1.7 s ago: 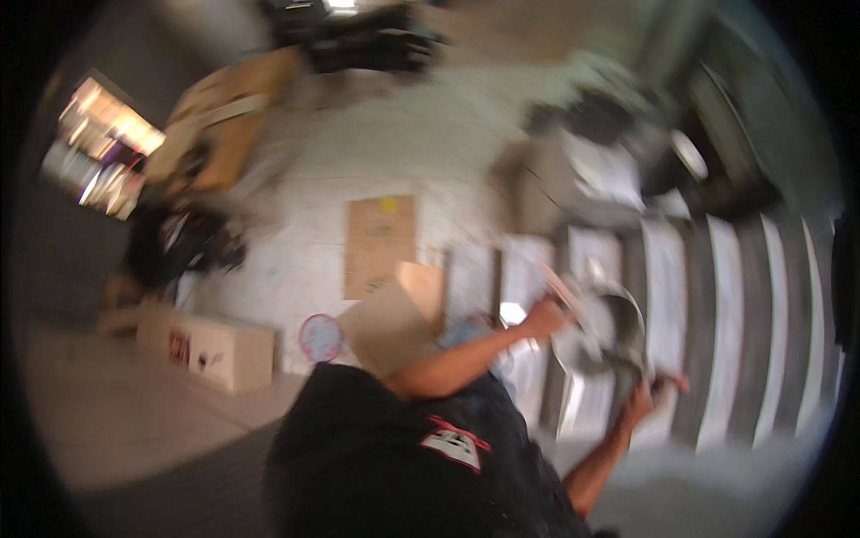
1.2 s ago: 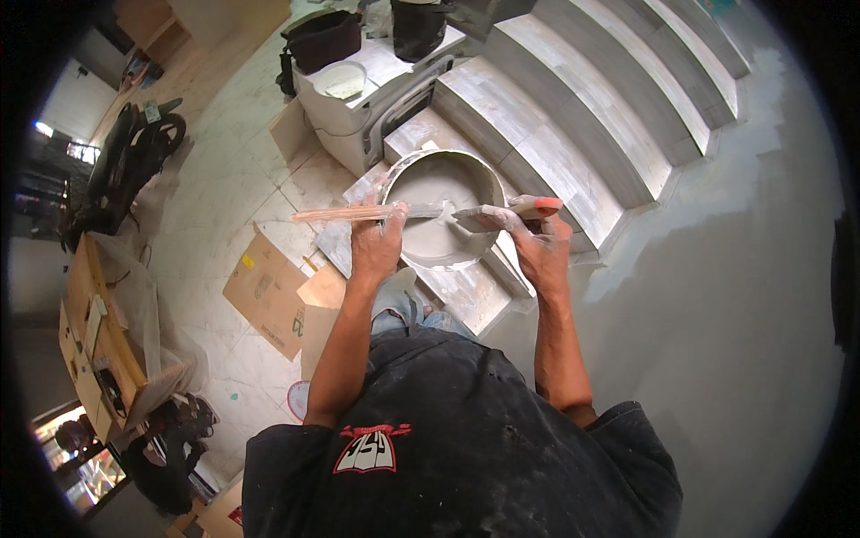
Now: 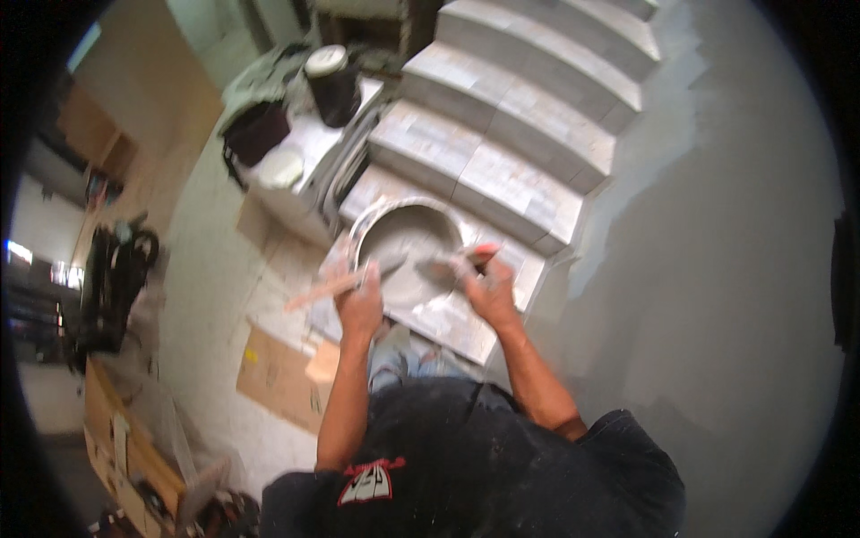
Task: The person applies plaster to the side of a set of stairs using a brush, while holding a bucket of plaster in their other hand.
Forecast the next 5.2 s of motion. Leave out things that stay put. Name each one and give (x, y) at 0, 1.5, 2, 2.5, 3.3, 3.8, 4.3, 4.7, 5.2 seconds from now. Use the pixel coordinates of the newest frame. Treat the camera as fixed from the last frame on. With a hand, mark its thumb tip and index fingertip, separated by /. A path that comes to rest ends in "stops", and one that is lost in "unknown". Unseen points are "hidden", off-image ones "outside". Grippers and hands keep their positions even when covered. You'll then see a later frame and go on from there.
white plaster bucket: (408, 253) (435, 265) (435, 277) (445, 288) (425, 277) (467, 267) (455, 250) (433, 262) (432, 270)
paintbrush with red-tipped handle: (460, 264) (516, 249) (509, 249) (521, 252) (514, 248) (571, 279) (621, 275) (599, 269) (581, 275)
brush with long wooden handle: (347, 281) (379, 272) (381, 282) (389, 286) (361, 289) (408, 257) (400, 240) (380, 260) (380, 272)
left hand: (367, 270)/(347, 248) (401, 275)/(383, 269) (401, 283)/(386, 281) (413, 289)/(398, 288) (393, 293)/(387, 293) (430, 255)/(425, 253) (423, 239)/(417, 235) (399, 255)/(395, 249) (399, 265)/(395, 259)
right hand: (452, 266)/(461, 257) (538, 245)/(527, 240) (536, 239)/(522, 234) (544, 239)/(528, 238) (537, 248)/(526, 242) (594, 288)/(589, 281) (632, 283)/(634, 286) (600, 270)/(607, 266) (579, 276)/(579, 275)

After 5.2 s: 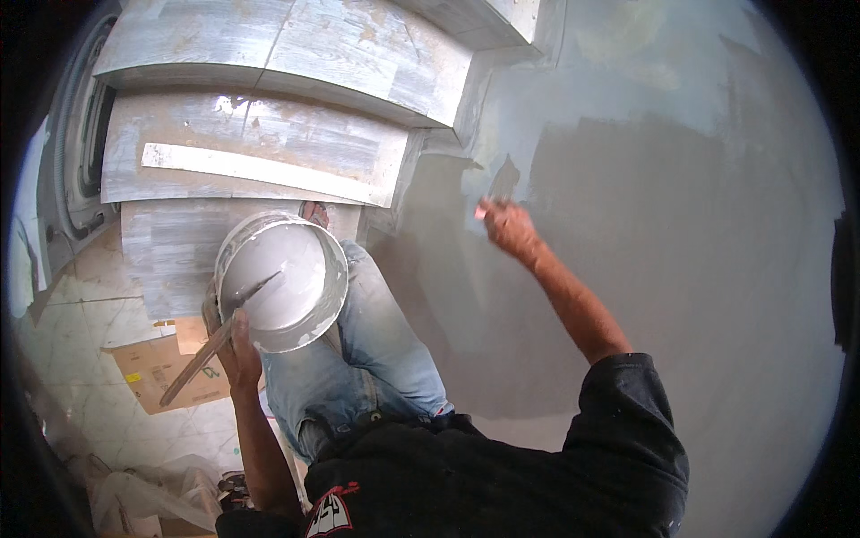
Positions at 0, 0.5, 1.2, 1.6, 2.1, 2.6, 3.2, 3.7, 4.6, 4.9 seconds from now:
white plaster bucket: (281, 281) (284, 287) (290, 288) (290, 292) (290, 300) stops
paintbrush with red-tipped handle: (492, 206) (481, 195) (484, 142) (481, 169) (465, 183) (474, 172) (506, 142) (492, 148) stops
left hand: (236, 311)/(221, 288) (239, 314)/(224, 295) (246, 313)/(231, 292) (243, 314)/(230, 293) (243, 321)/(233, 306) (240, 321)/(237, 306) (247, 323)/(231, 300) stops
right hand: (489, 209)/(488, 204) (482, 189)/(477, 182) (489, 157)/(473, 145) (479, 182)/(464, 172) (463, 193)/(454, 178) (463, 196)/(455, 182) (502, 139)/(513, 136) (491, 140)/(498, 140) (490, 137)/(498, 141) (489, 145)/(499, 144)

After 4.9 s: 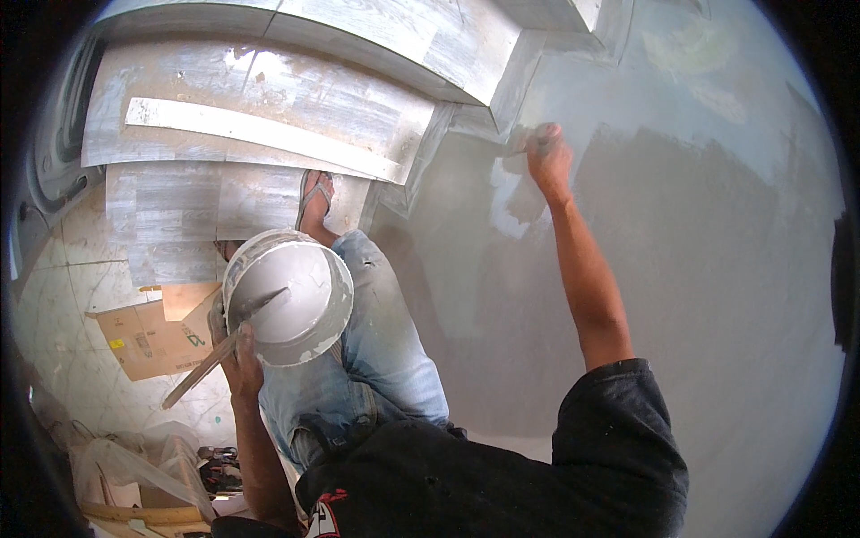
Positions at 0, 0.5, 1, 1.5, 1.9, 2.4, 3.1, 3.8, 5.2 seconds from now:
white plaster bucket: (288, 297) (286, 297) (294, 296) (300, 303) (320, 317) (307, 298) (316, 302) (377, 359) (359, 353)
paintbrush with red-tipped handle: (535, 140) (528, 155) (527, 155) (505, 176) (541, 144) (515, 200) (526, 148) (500, 211) (492, 237)
brush with long wooden handle: (223, 348) (223, 347) (226, 347) (230, 353) (243, 365) (234, 329) (242, 330) (305, 389) (292, 393)
left hand: (241, 325)/(225, 298) (241, 325)/(224, 298) (249, 325)/(229, 297) (252, 330)/(230, 298) (263, 351)/(253, 321) (165, 301)/(155, 284) (139, 217)/(132, 207) (334, 378)/(313, 340) (319, 375)/(298, 344)
right hand: (530, 136)/(540, 137) (524, 150)/(535, 149) (519, 158)/(528, 158) (510, 161)/(518, 160) (531, 149)/(529, 154) (509, 197)/(505, 187) (525, 179)/(519, 172) (504, 211)/(501, 200) (502, 239)/(496, 228)

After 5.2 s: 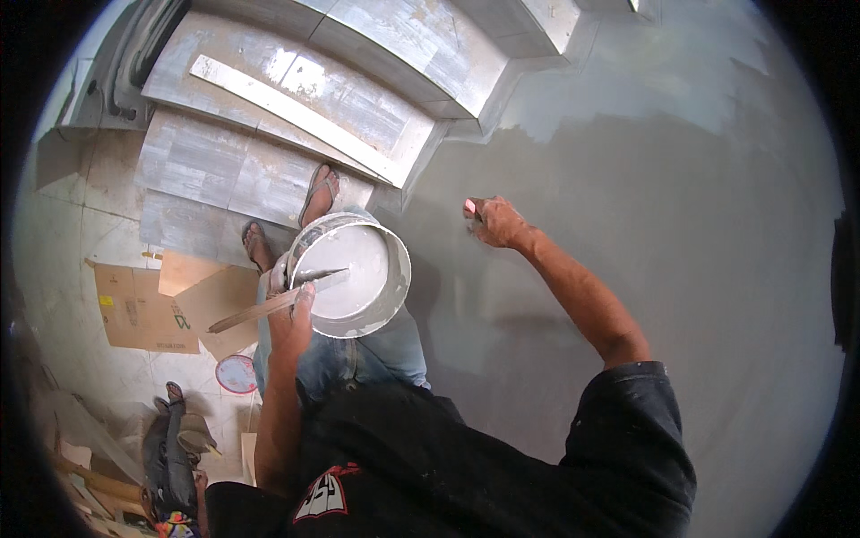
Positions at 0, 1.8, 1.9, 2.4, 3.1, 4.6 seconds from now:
white plaster bucket: (347, 274) (350, 271) (349, 271) (344, 270) (350, 274) (400, 271)
paintbrush with red-tipped handle: (474, 211) (485, 212) (514, 187) (580, 162) (575, 199) (581, 350)
brush with long wooden handle: (275, 303) (274, 295) (275, 292) (269, 282) (275, 282) (312, 268)
left hand: (306, 288)/(294, 257) (305, 282)/(292, 252) (305, 281)/(292, 251) (297, 277)/(281, 251) (303, 278)/(288, 249) (362, 277)/(320, 231)
right hand: (482, 212)/(478, 205) (496, 212)/(496, 210) (517, 195)/(518, 203) (575, 176)/(570, 160) (573, 204)/(573, 214) (590, 353)/(588, 340)

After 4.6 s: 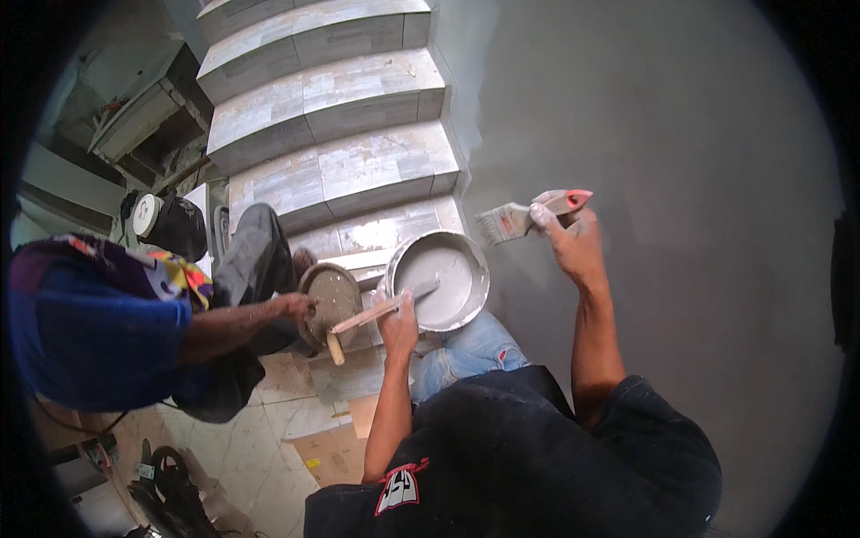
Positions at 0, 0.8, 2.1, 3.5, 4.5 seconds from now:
white plaster bucket: (437, 281) (428, 275) (406, 265) (386, 217) (374, 264)
paintbrush with red-tipped handle: (532, 215) (478, 271) (476, 258) (491, 126) (464, 122)
brush with long wooden handle: (384, 308) (384, 313) (364, 309) (341, 245) (337, 293)
left hand: (406, 294)/(383, 291) (404, 292)/(376, 283) (383, 288)/(360, 291) (352, 228)/(349, 235) (343, 279)/(352, 288)
right hand: (535, 209)/(535, 205) (479, 274)/(483, 268) (490, 251)/(485, 250) (492, 128)/(498, 125) (464, 121)/(462, 115)

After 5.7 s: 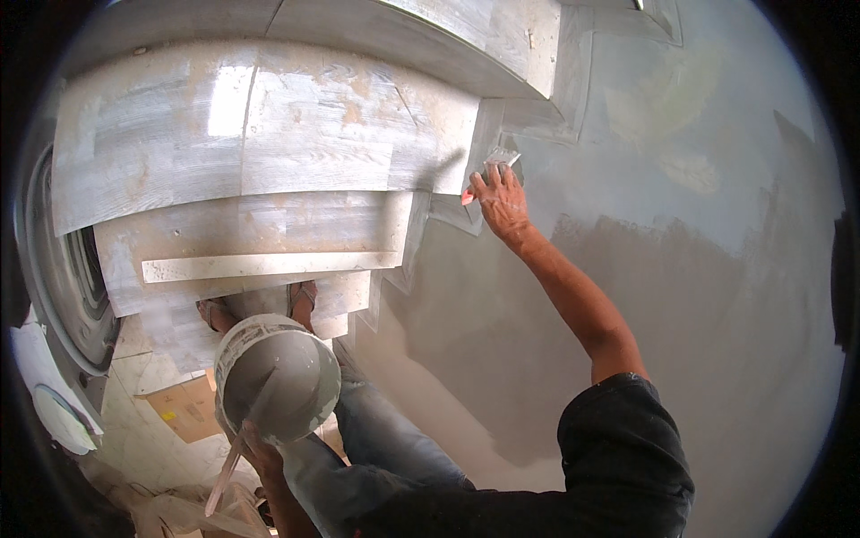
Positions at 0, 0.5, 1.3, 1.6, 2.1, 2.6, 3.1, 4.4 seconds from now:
white plaster bucket: (277, 379) (268, 387) (269, 387) (268, 390) (262, 391) (259, 391) stops
paintbrush with red-tipped handle: (492, 172) (495, 161) (497, 157) (497, 163) (494, 177) (490, 204) (491, 183) (488, 190)
brush with long wooden handle: (242, 438) (236, 444) (237, 443) (237, 447) (233, 445) (229, 448) stops
left hand: (249, 428)/(242, 416) (236, 432)/(237, 421) (248, 431)/(237, 418) (242, 440)/(236, 429) (228, 431)/(236, 419) (227, 430)/(233, 421) (229, 434)/(230, 422) (224, 431)/(223, 419)
right hand: (473, 190)/(479, 178) (474, 174)/(480, 163) (478, 176)/(480, 165) (478, 184)/(478, 168) (469, 199)/(477, 183) (467, 222)/(473, 206) (469, 202)/(475, 189) (470, 209)/(472, 194)

